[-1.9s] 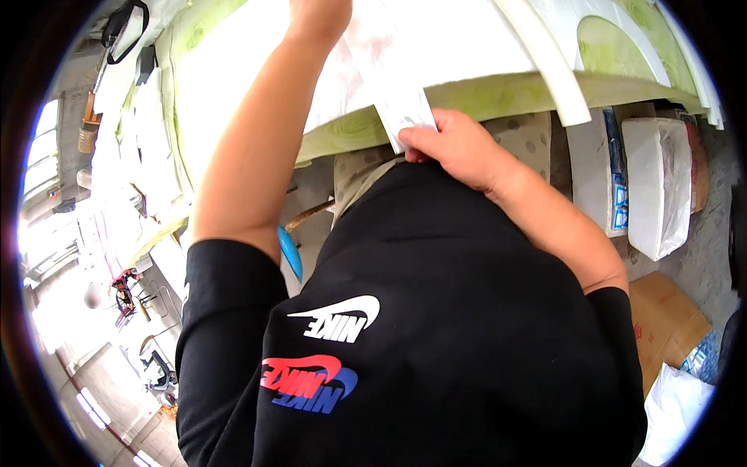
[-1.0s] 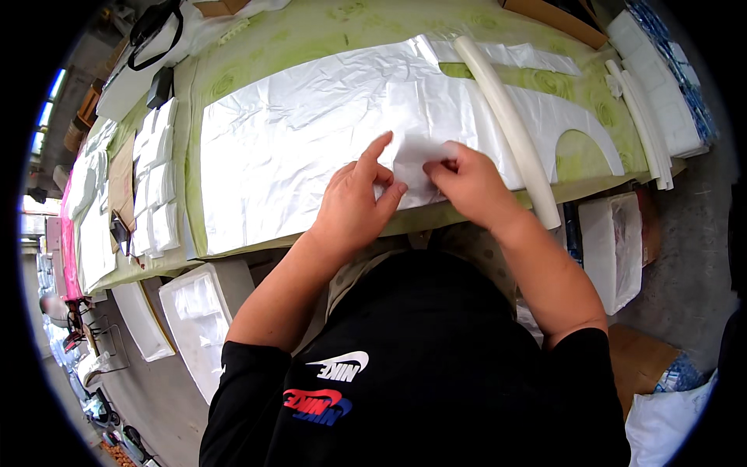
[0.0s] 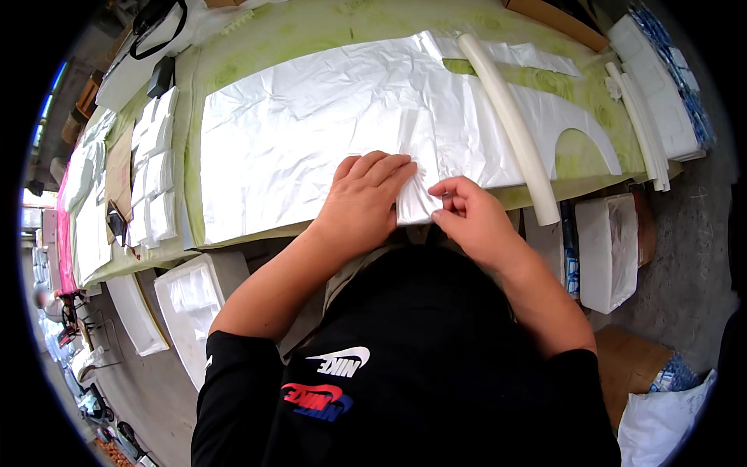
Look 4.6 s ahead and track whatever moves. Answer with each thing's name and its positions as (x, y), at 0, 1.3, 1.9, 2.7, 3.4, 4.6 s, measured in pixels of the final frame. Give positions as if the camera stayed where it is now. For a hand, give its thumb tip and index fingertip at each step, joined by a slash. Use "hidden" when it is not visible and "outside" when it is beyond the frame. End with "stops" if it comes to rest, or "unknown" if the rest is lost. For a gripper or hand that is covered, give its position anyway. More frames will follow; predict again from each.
white foam tube: (515, 123) (515, 123) (515, 123) (515, 123) (515, 123) (462, 121)
white plastic apron: (417, 175) (412, 151) (410, 152) (406, 227) (224, 207) hidden
left hand: (399, 208)/(410, 166) (390, 163)/(381, 162) (422, 169)/(408, 122) (391, 203)/(401, 204) (206, 213)/(204, 201) (390, 173)/(403, 158)
right hand: (434, 216)/(431, 197) (430, 163)/(437, 160) (430, 143)/(431, 133) (422, 207)/(418, 183) (408, 216)/(403, 207) (469, 203)/(479, 160)

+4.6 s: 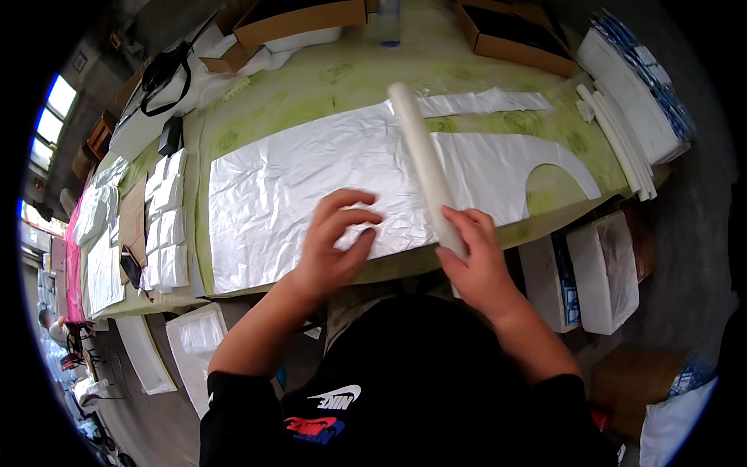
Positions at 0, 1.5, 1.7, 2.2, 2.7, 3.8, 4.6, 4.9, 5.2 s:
white foam tube: (431, 177) (428, 197) (427, 192) (427, 192) (427, 192) (416, 194) (388, 198) (383, 198) (381, 197)
white plastic apron: (356, 181) (356, 181) (356, 181) (387, 201) (425, 184) (369, 194) (367, 185) (380, 184) (374, 186)
left hand: (367, 232)/(376, 218) (444, 202)/(454, 176) (501, 206)/(500, 186) (490, 178)/(484, 179) (513, 143)/(501, 144) (403, 208)/(396, 174) (391, 219)/(390, 192) stops
right hand: (443, 251)/(448, 211) (533, 240)/(538, 227) (522, 249)/(526, 237) (514, 232)/(515, 217) (511, 164)/(517, 127) (447, 250)/(442, 232) (403, 169)/(395, 142) (491, 110)/(504, 101) (494, 126)/(503, 100)

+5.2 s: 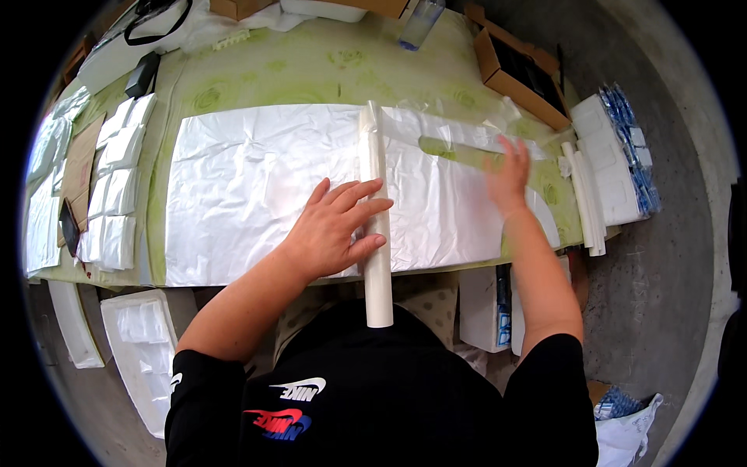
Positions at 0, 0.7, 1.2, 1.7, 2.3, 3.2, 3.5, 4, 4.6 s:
white foam tube: (376, 212) (368, 211) (363, 211) (331, 218) (217, 212) (248, 187) (327, 212) (430, 296) (381, 200)
white plastic apron: (356, 190) (352, 196) (345, 194) (312, 200) (219, 187) (242, 150) (312, 168) (315, 128) (329, 213)
left hand: (379, 240)/(379, 207) (371, 224)/(367, 197) (344, 209)/(347, 193) (315, 210)/(329, 198) (263, 225)/(256, 191) (251, 147)/(231, 121) (321, 144)/(284, 119) (311, 105)/(301, 91) (359, 264)/(342, 209)
right hand: (483, 160)/(499, 138) (418, 150)/(434, 126) (345, 243)/(335, 203) (328, 285)/(319, 278) (336, 321)/(328, 319) (337, 300)/(334, 246) (344, 308)/(354, 245) (481, 372)/(462, 325) (447, 260)/(437, 216)

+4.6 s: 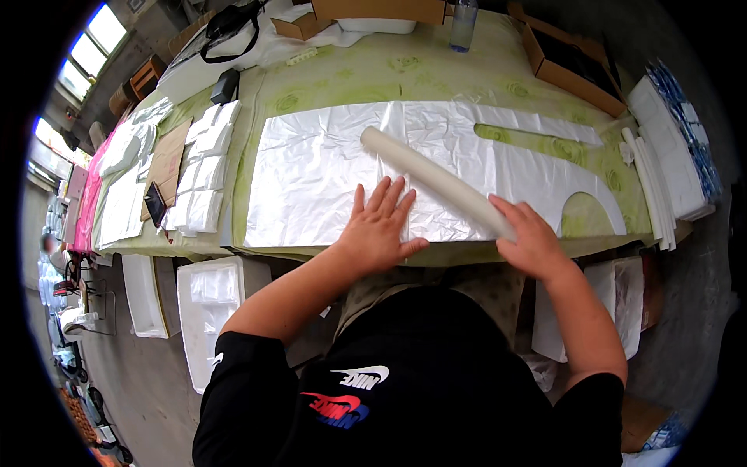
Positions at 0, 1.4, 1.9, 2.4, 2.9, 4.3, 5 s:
white foam tube: (441, 181) (481, 152) stops
white plastic apron: (394, 193) (424, 224) (424, 207) (420, 197) (429, 229) (424, 199) (218, 204)
left hand: (422, 241)/(408, 191) (396, 248)/(423, 213) (404, 226)/(414, 194) (429, 227)/(425, 176) (406, 249)/(419, 213) (412, 281)/(411, 268) (198, 193)/(206, 184)
right hand: (506, 240)/(495, 196) (433, 271)/(416, 288) (434, 219)/(435, 219) (426, 189)/(435, 196) (457, 267)/(453, 235) (435, 210)/(434, 183) (435, 261)/(426, 251)

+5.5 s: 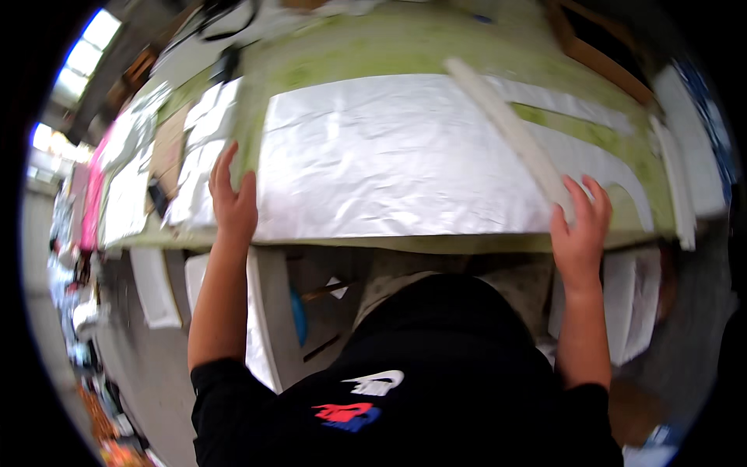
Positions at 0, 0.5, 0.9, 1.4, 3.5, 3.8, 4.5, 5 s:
white foam tube: (517, 137) (498, 182) (503, 180) (503, 180) (503, 180) (503, 180) (503, 180) (499, 176)
white plastic apron: (409, 158) (409, 158) (409, 158) (432, 166) (488, 169) (492, 169) (440, 162) (441, 161)
left hand: (246, 175)/(236, 147) (510, 211)/(533, 185) (568, 216)/(562, 198) (567, 207)/(559, 196) (587, 158)/(576, 156) (579, 153)/(572, 156) (357, 139)/(347, 118) (471, 199)/(473, 159)
right hand: (563, 206)/(568, 178) (489, 277)/(510, 233) (522, 270)/(528, 244) (558, 258)/(563, 239) (568, 174)/(589, 141) (572, 176)/(594, 136) (614, 178)/(629, 163) (504, 248)/(504, 227)

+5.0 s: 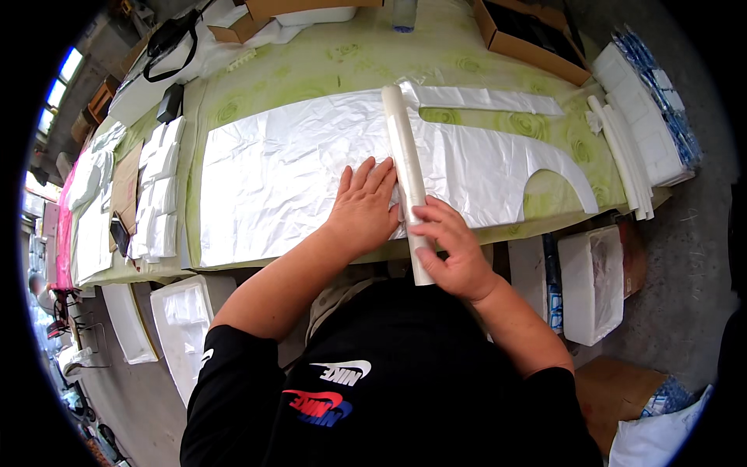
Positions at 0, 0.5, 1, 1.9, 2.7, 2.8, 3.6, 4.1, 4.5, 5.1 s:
white foam tube: (409, 181) (379, 187) (356, 190) (290, 197) (206, 201) (204, 200) (359, 176) (421, 212) (466, 230) (433, 146)
white plastic apron: (362, 175) (358, 176) (346, 176) (294, 180) (210, 182) (208, 180) (352, 147) (367, 136) (349, 163) (360, 198)
left hand: (391, 207)/(389, 169) (398, 195)/(402, 174) (360, 206)/(361, 184) (312, 220)/(318, 190) (222, 203)/(193, 176) (214, 199)/(189, 173) (366, 152)/(328, 120) (341, 104)/(335, 91) (339, 158)/(338, 126) (376, 218)/(366, 171)
right hand: (423, 249)/(418, 229) (426, 208)/(421, 186) (394, 132)/(402, 109) (295, 282)/(285, 267) (346, 290)/(338, 285) (349, 290)/(341, 285) (364, 263)/(387, 208) (474, 317)/(459, 280) (496, 322)/(498, 282) (464, 199)/(468, 163)

